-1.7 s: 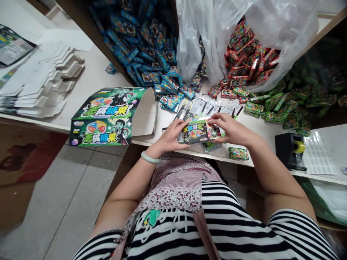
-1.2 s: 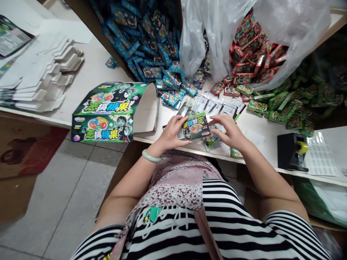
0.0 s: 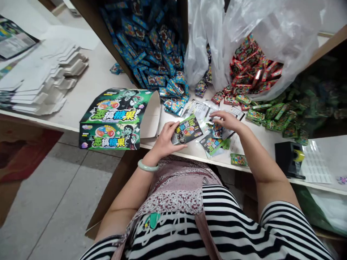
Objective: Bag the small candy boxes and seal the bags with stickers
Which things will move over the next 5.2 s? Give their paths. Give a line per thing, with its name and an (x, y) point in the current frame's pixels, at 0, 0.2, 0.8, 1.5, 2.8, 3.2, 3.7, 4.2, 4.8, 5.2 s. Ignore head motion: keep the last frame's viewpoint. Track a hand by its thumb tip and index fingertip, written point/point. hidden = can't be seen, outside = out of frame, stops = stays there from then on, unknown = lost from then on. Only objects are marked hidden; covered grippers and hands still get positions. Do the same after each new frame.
printed candy bag: (187, 131) (187, 134) (190, 133) (181, 130) (193, 139) (198, 140) (194, 135) (190, 137) (195, 142) (196, 137)
small purple candy box: (201, 88) (201, 88) (201, 88) (204, 97) (217, 139) (222, 140) hidden hidden hidden hidden
small blue candy box: (217, 131) (218, 133) (213, 134) (213, 134) hidden hidden hidden (219, 135) (216, 141) hidden
left hand: (186, 147)/(180, 122) (186, 149)/(182, 124) (188, 148)/(184, 123) (182, 145)/(175, 120) (189, 155)/(190, 128) (191, 156)/(193, 128) (192, 151)/(187, 125) (188, 152)/(185, 127) (191, 158)/(193, 131) (197, 154)/(188, 127)
right hand: (214, 123)/(211, 120) (217, 139)/(216, 123) (208, 116)/(207, 110) (203, 95)/(204, 94) (221, 148)/(210, 132) (217, 147)/(206, 132) (212, 136)/(206, 125) (218, 145)/(213, 127) (214, 149)/(205, 133) (209, 143)/(207, 129)

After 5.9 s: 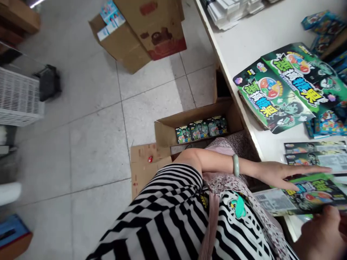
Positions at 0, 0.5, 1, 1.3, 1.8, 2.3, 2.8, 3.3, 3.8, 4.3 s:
printed candy bag: (304, 195) (296, 199) (312, 209) (322, 222) (317, 223) (314, 218) (325, 229) (323, 227) (313, 219) (326, 161)
small clear sticker: hidden hidden hidden hidden hidden hidden outside (346, 213) (334, 204) hidden
left hand: (303, 189)/(339, 174) (326, 185)/(325, 182) (343, 197)/(333, 189) (346, 207)/(326, 198) (327, 205)/(325, 195) (329, 197)/(321, 187) (342, 213)/(328, 199) outside/(331, 201) (327, 215)/(331, 198) (309, 152)/(305, 142)

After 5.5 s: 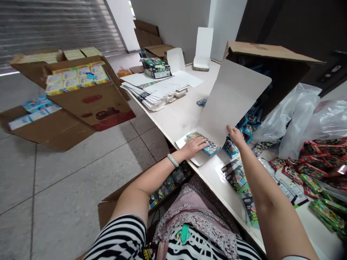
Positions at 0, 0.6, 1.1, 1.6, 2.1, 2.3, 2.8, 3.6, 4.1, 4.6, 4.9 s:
printed candy bag: (203, 144) (202, 145) (198, 137) stops
printed candy bag: hidden hidden hidden hidden hidden (245, 176) (236, 173) (255, 183) (245, 186) (237, 191) (221, 195)
green display box with lid: (209, 136) (206, 136) (202, 131) (201, 130) (198, 134) stops
left hand: (201, 147)/(208, 145) (197, 137)/(201, 130) (202, 111)/(201, 114) (197, 110)/(198, 114) (185, 113)/(186, 114) (187, 127)/(188, 126) (230, 191)/(235, 174) (249, 169)/(254, 169) (234, 181)/(240, 177) (231, 200)/(233, 188) (217, 199)/(219, 189)
right hand: (227, 125)/(223, 129) (227, 124)/(222, 127) (225, 119)/(220, 121) (221, 117)/(219, 118) (230, 139)/(230, 135) (252, 163)/(256, 162) (237, 173)/(246, 166) (267, 180)/(277, 186) (257, 188)/(255, 178) (244, 199)/(249, 196) (225, 203)/(230, 199)

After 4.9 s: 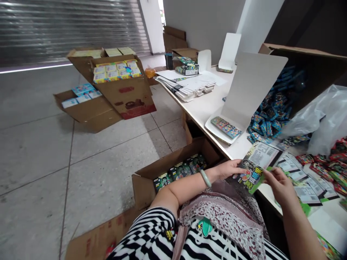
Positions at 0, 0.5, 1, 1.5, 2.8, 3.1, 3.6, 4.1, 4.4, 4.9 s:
printed candy bag: (256, 168) (256, 184) (258, 193) (261, 193) (272, 181) (269, 193) (272, 195) (280, 198) (280, 197) (274, 196)
small clear sticker: hidden hidden hidden hidden hidden hidden (343, 220) (289, 176) (289, 179) (280, 176)
left hand: (252, 169)/(252, 164) (258, 175)/(259, 155) (265, 174)/(264, 169) (269, 178)/(264, 175) (272, 165)/(269, 159) (274, 174)/(269, 169) (278, 175)/(273, 170) (289, 179)/(284, 178) (297, 184)/(285, 177) (290, 183)/(289, 177)
right hand: (262, 170)/(263, 172) (273, 184)/(283, 173) (286, 186)/(281, 186) (278, 186)/(279, 187) (303, 192)/(301, 181) (336, 218)/(331, 213) (342, 215)/(345, 223) (291, 177)/(289, 181) (287, 175)/(290, 180) (282, 175)/(282, 174)

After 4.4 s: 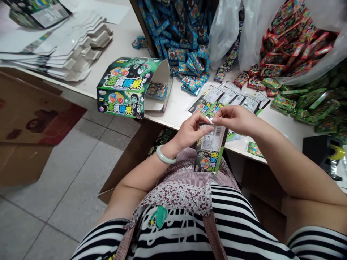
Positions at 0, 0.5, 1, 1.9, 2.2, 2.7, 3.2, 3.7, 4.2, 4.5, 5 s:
printed candy bag: (210, 147) (209, 146) (202, 119) (199, 114) (199, 114) (199, 114) (199, 114) (213, 123) (208, 113) (210, 112) (211, 114)
small green candy box: hidden hidden (310, 99) (236, 115) (227, 116) (219, 120) (218, 114) (247, 114) (237, 119) (236, 119) (236, 115)
left hand: (215, 127)/(209, 124) (215, 127)/(215, 121) (192, 103)/(187, 98) (230, 117)/(227, 120) (223, 122)/(220, 120) (219, 126)/(221, 128) (218, 121)/(217, 120) (205, 134)/(217, 112) (201, 125)/(210, 97) (204, 126)/(210, 95) (205, 129)/(212, 99)
right hand: (208, 122)/(215, 124) (212, 120)/(213, 118) (301, 105)/(317, 95) (238, 105)/(238, 102) (238, 102)/(230, 105) (223, 114)/(224, 108) (211, 129)/(217, 102) (242, 124)/(252, 99) (237, 133)/(233, 108) (235, 133)/(231, 107) (232, 126)/(226, 104)

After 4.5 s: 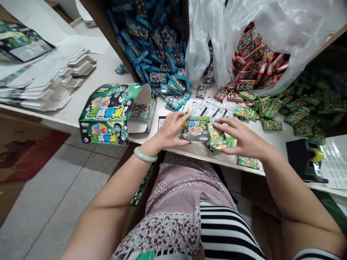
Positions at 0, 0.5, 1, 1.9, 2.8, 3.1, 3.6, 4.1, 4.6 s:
printed candy bag: (194, 129) (195, 131) (196, 133) (188, 124) (185, 124) (192, 129) (193, 131) (191, 126) (185, 126)
small red candy box: (221, 95) (221, 95) (221, 95) (227, 91) (220, 113) (213, 126) (213, 129) hidden hidden
left hand: (190, 143)/(192, 114) (191, 147)/(194, 118) (192, 146)/(192, 120) (186, 135)/(184, 110) (185, 138)/(180, 112) (188, 143)/(188, 115) (189, 145)/(192, 118) (188, 141)/(186, 114) (184, 139)/(180, 112)
right hand: (219, 150)/(210, 125) (215, 142)/(206, 122) (207, 136)/(203, 124) (230, 90)/(227, 90) (216, 125)/(213, 108) (216, 137)/(205, 123) (215, 139)/(205, 124) (207, 129)/(200, 120) (196, 97)/(201, 88)

